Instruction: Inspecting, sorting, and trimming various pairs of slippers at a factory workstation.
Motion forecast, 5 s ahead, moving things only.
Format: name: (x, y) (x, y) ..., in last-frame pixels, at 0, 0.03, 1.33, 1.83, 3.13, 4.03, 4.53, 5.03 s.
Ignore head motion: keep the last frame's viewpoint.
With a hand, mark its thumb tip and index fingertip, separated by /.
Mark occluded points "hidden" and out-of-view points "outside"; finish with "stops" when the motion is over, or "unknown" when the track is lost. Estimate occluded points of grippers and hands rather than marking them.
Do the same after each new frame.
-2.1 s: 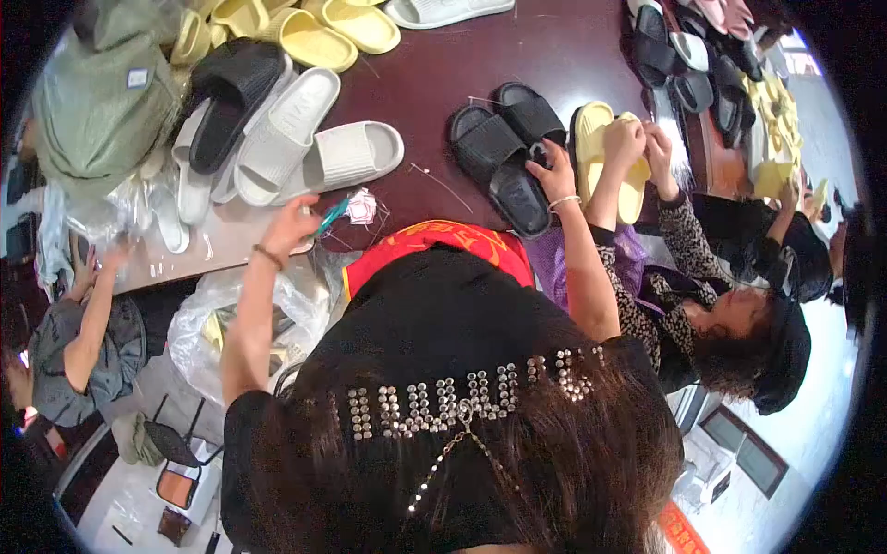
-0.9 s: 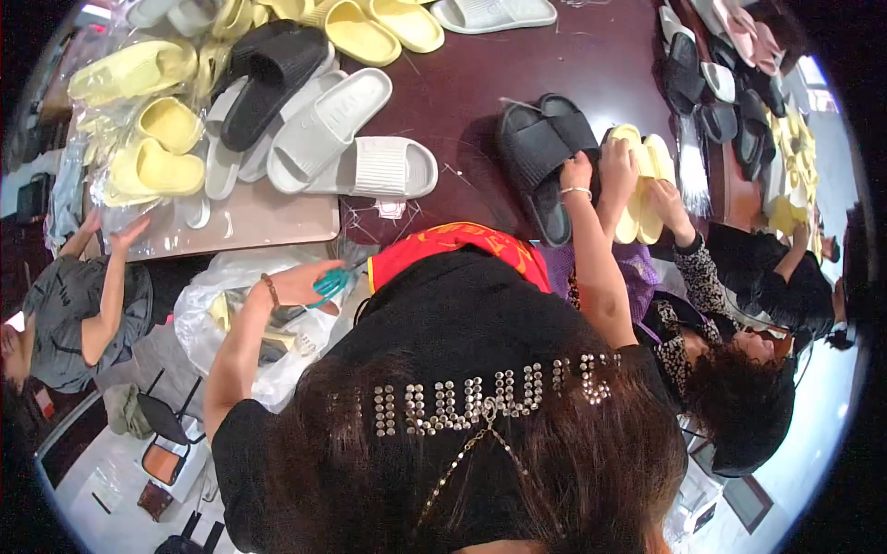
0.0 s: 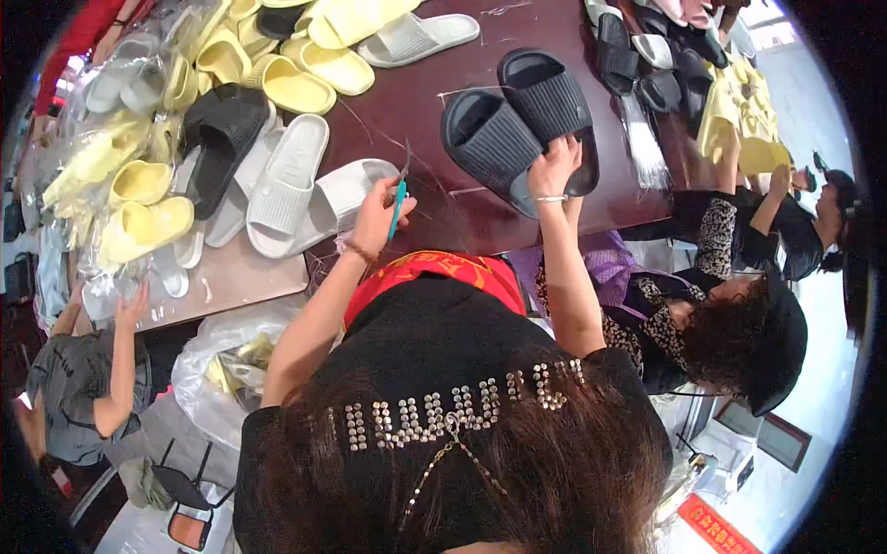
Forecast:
teal-handled scissors: (399, 198) (398, 197) (412, 202) (400, 185) (357, 192) (406, 237) (430, 214) (432, 224)
pair of black slippers: (520, 134) (519, 135) (491, 150) (492, 152) (501, 171) (556, 148) (602, 135) (602, 135)
white ribbed slipper: (287, 183) (287, 183) (287, 183) (287, 183) (287, 183) (287, 183) (287, 183) (311, 220)
white ribbed slipper: (346, 197) (346, 197) (346, 197) (346, 197) (346, 197) (346, 197) (346, 197) (382, 165)
left hand: (415, 204)/(405, 183) (416, 203)/(406, 184) (420, 204)/(434, 175) (416, 177)/(427, 156) (366, 197)/(362, 178) (404, 241)/(405, 218) (419, 226)/(417, 216) (342, 197)/(328, 183)
right hand: (545, 148)/(548, 139) (543, 150)/(546, 141) (500, 179)/(501, 152) (502, 187)/(503, 158) (400, 261)/(392, 253) (562, 142)/(568, 147) (424, 155)/(423, 137) (414, 153)/(418, 147)

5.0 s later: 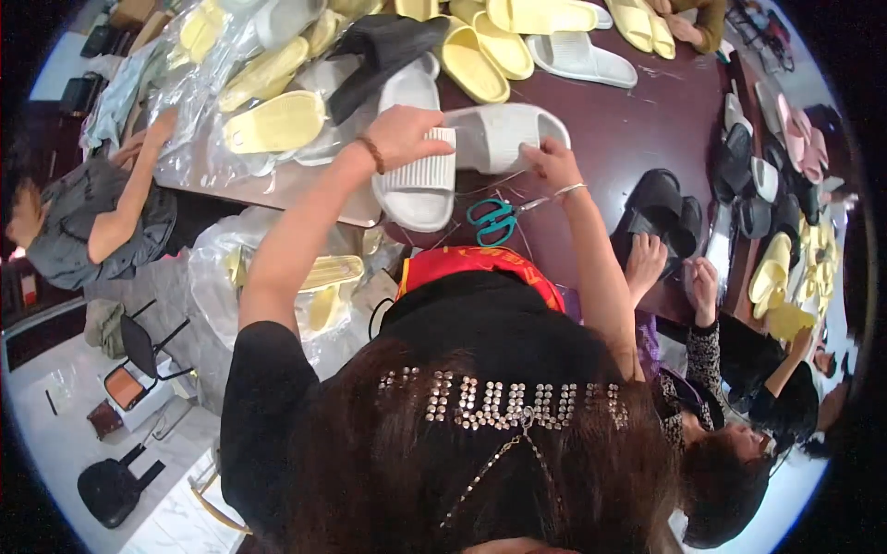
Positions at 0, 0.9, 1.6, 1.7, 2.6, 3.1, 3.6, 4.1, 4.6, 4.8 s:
teal-handled scissors: (499, 217) (499, 217) (499, 217) (499, 217) (490, 224) (484, 228) (538, 197) (546, 167) (480, 115) (475, 136)
white ribbed slipper: (414, 150) (546, 104) (538, 145) (541, 145) (562, 147) stops
white ribbed slipper: (504, 138) (530, 174) (595, 180) (597, 181) (612, 197) stops
left hand: (440, 150)/(433, 132) (550, 147)/(542, 120) (509, 163)/(496, 151) (516, 168)/(502, 157) (511, 231)/(536, 224) (470, 233)/(485, 217) (536, 212)/(531, 210) (536, 186)/(534, 181) (472, 126)/(470, 119) (467, 144)/(465, 129)
right hand: (521, 148)/(523, 145) (598, 138)/(598, 136) (572, 175)/(565, 174) (589, 170)/(575, 169) (599, 187)/(597, 186) (587, 184)/(590, 182) (590, 200)/(593, 198) (589, 205)/(591, 205) (419, 253)/(423, 245) (432, 234)/(431, 225)

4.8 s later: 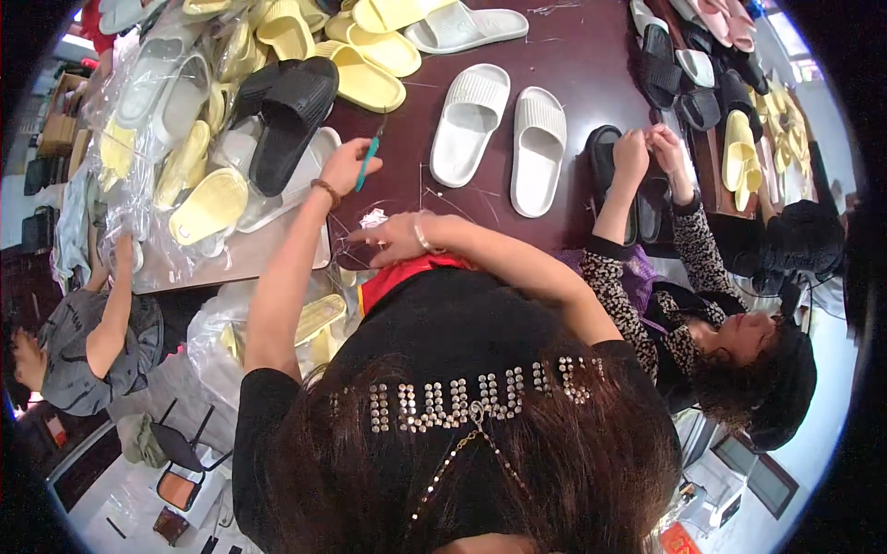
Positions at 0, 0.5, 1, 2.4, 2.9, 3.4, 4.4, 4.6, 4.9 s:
teal-handled scissors: (369, 157) (389, 169) (371, 180) stops
white ribbed slipper: (468, 123) (468, 123) (500, 102) (531, 103) (533, 144) (474, 174) (511, 165) (495, 162) (494, 181)
white ribbed slipper: (538, 150) (530, 140) (548, 106) (604, 148) (561, 108) (521, 133) (549, 129) (545, 132) (545, 155)
left hand: (378, 159)/(372, 145) (390, 183)/(386, 161) (412, 135)/(411, 121) (463, 147)/(470, 131) (380, 172)/(381, 161) (413, 129)/(413, 122) (301, 122)/(300, 112) (274, 112)/(255, 97) (255, 108)/(244, 101)
right hand: (375, 256)/(373, 247) (499, 133)/(521, 132) (543, 103)/(525, 95) (596, 145)/(563, 133) (556, 138)/(558, 127) (523, 162)/(523, 145) (544, 154)/(552, 156) (536, 160)/(540, 155) (527, 174)/(532, 170)

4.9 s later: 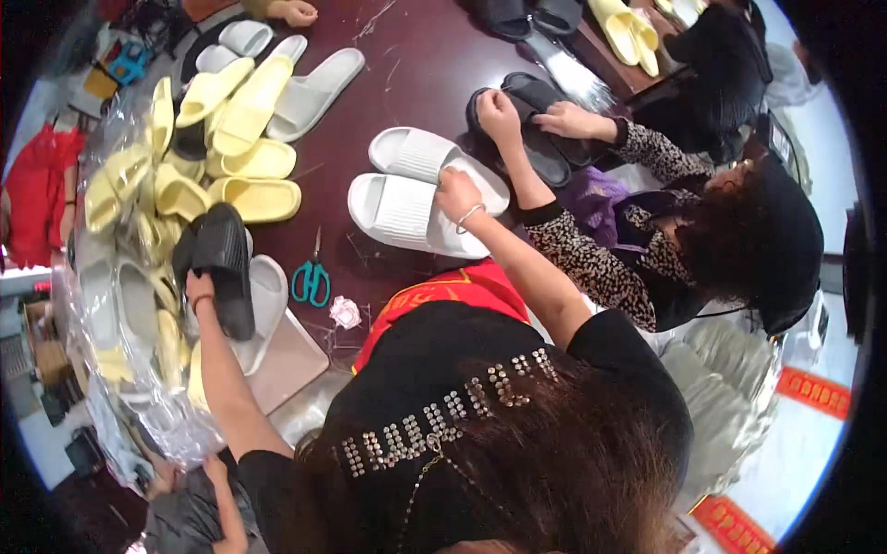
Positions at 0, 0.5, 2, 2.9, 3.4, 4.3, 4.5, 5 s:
teal-handled scissors: (312, 277) (312, 277) (312, 277) (312, 277) (307, 283) (361, 239) (373, 259) (369, 255)
white ribbed slipper: (413, 216) (411, 160) (397, 156) stops
white ribbed slipper: (438, 166) (446, 129) (440, 145) stops
black ribbed slipper: (226, 269) (217, 276) (404, 199) (406, 197) (405, 170) (431, 170) (436, 168) (450, 170)
black ribbed slipper: (190, 256) (193, 265) (332, 212) (344, 233) stops
left hand: (205, 267)/(194, 266) (196, 290)/(196, 277) (338, 229)/(320, 217) (313, 291)/(305, 270) (308, 296)/(294, 274) (372, 234)/(376, 222) (387, 257)/(389, 248) (390, 246)/(386, 242)
right hand: (439, 189)/(442, 181) (433, 140)/(442, 137) (525, 184)/(528, 186) (371, 196)/(375, 197) (372, 173)/(376, 181) (418, 165)/(415, 165) (425, 164)/(426, 161) (443, 170)/(442, 166)

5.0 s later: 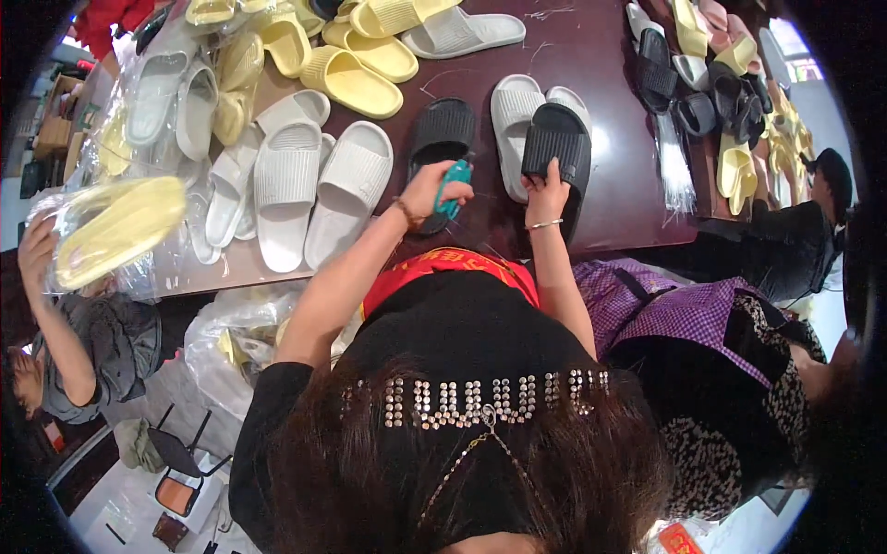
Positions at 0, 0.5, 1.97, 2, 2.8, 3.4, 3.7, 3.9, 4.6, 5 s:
teal-handled scissors: (453, 186) (397, 160) (413, 168) (414, 168) (421, 166) stops
black ribbed slipper: (556, 166) (576, 172) (518, 164) (518, 162) (501, 114) (510, 110) (533, 104) (537, 105) (587, 141) (587, 144)
black ribbed slipper: (439, 157) (439, 157) (439, 157) (444, 162) (401, 135) (436, 114) (443, 110) (435, 99) (513, 90) (507, 94)
red-bordered white sticker: hidden hidden hidden hidden (412, 187) hidden hidden hidden (479, 128) (471, 137)
left hand: (471, 193)/(468, 188) (413, 154)/(399, 153) (424, 169)/(427, 147) (432, 161)/(434, 137) (386, 127)/(381, 104) (412, 124)/(390, 82) (425, 118)/(380, 69) (425, 109)/(369, 61) (459, 144)/(456, 126) (473, 158)/(468, 145)
right hand: (555, 160)/(552, 158) (593, 179)/(580, 174) (531, 158)/(515, 152) (529, 158)/(513, 153) (535, 110)/(515, 98) (485, 133)/(494, 114) (483, 142)/(511, 112) (483, 140)/(515, 106) (571, 129)/(543, 102) (575, 147)/(549, 118)

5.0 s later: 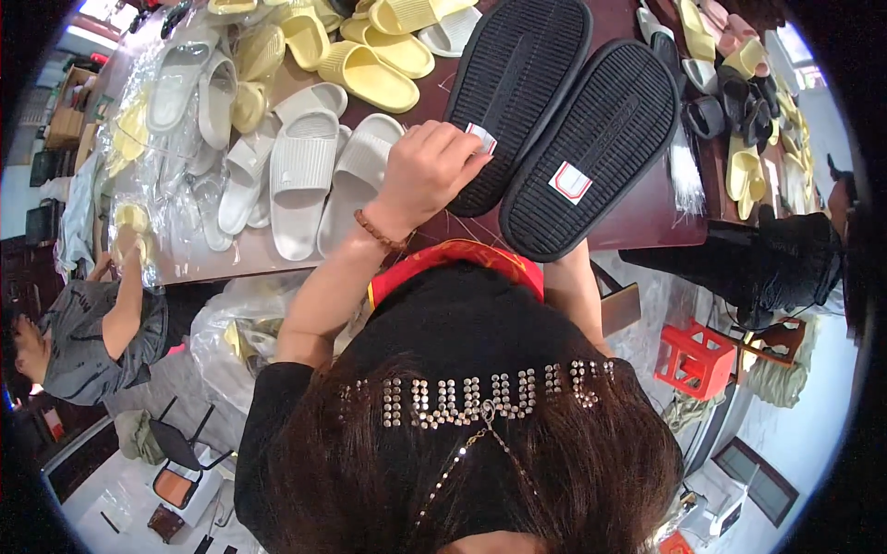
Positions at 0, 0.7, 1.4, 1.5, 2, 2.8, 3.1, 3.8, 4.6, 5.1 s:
black ribbed slipper: (590, 150) (581, 146) (579, 139) (578, 141) (580, 141) (613, 149) (625, 164) (542, 165) (553, 162) (531, 160)
black ribbed slipper: (516, 100) (504, 101) (496, 102) (496, 101) (496, 105) (575, 139) (599, 175) (526, 187) (546, 212) (539, 208)
red-bordered white sticker: (480, 140) (491, 140) (540, 172) (542, 173) (542, 172) (408, 238) (380, 253) (363, 282) (356, 285) (399, 251)
red-bordered white sticker: (570, 181) (557, 179) (545, 183) (547, 184) (550, 178) (410, 239) (380, 253) (363, 282) (356, 285) (399, 251)
left hand: (481, 161)/(476, 149) (476, 138)/(487, 132) (535, 201)/(542, 184) (536, 199)/(541, 185) (536, 194)/(544, 181) (366, 237)/(370, 235) (373, 256)/(379, 252) (362, 279)/(364, 269) (353, 278)/(359, 286) (407, 255)/(400, 243)
right hand: (578, 153)/(555, 124) (565, 148)/(551, 122) (555, 151)/(551, 128) (554, 154)/(550, 129) (552, 147)/(552, 126) (605, 186)/(606, 168) (622, 164)/(622, 151) (554, 160)/(551, 145) (576, 162)/(570, 152) (551, 146)/(540, 139)

